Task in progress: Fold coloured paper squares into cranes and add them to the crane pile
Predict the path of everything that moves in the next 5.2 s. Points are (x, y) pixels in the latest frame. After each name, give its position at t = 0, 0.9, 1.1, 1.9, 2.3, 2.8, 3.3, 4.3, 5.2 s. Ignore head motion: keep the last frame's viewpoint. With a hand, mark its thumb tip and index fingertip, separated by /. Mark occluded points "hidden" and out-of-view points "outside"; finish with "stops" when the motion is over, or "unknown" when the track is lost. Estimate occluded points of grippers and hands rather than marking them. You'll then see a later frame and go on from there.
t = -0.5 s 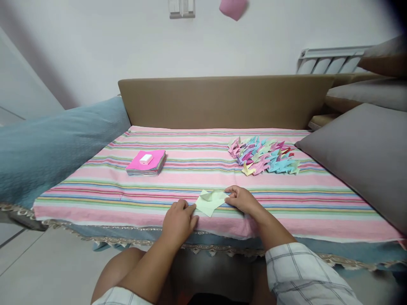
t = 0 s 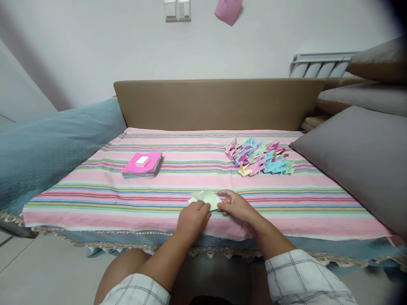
left hand: (209, 212)/(209, 209) (198, 214)/(209, 206) (208, 218)/(208, 206) (202, 207)/(203, 207) (205, 211)/(208, 206) (205, 205)/(203, 206) (201, 204)/(199, 207) (209, 212)/(208, 207) (201, 207)/(198, 209)
right hand: (217, 203)/(217, 194) (220, 200)/(214, 185) (219, 201)/(211, 189) (219, 202)/(212, 201) (215, 207)/(211, 204) (212, 201)/(212, 205) (211, 201)/(212, 202) (213, 206)/(212, 205) (209, 204)/(212, 203)

